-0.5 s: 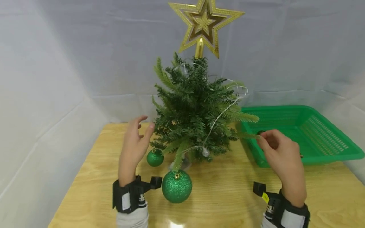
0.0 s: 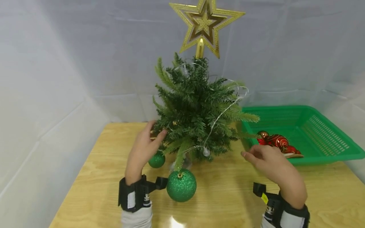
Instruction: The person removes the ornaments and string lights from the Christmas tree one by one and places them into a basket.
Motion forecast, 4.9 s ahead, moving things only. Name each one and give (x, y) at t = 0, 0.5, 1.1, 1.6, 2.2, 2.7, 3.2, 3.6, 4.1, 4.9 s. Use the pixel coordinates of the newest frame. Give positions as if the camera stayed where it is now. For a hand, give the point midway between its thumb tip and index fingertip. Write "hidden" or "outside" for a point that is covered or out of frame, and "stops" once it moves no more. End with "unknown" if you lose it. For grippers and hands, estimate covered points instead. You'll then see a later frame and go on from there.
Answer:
large green glitter ball: (181, 185) (181, 185) (181, 185) (164, 181) (162, 176) (161, 176) (163, 174) (159, 171) (148, 181) (173, 182)
right hand: (236, 154) (222, 158) (193, 166) (178, 170) (176, 167) (179, 162) (186, 155) (180, 158) (173, 169) (194, 165)

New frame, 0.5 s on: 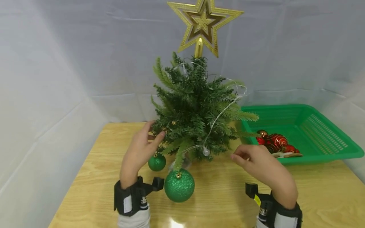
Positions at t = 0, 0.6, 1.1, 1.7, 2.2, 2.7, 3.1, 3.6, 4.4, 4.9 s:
large green glitter ball: (179, 186) (179, 186) (163, 181) (161, 176) (161, 176) (162, 173) (158, 171) (147, 181) (173, 181) (185, 177)
right hand: (222, 158) (193, 166) (178, 170) (176, 167) (178, 162) (186, 155) (180, 158) (173, 169) (194, 164) (202, 161)

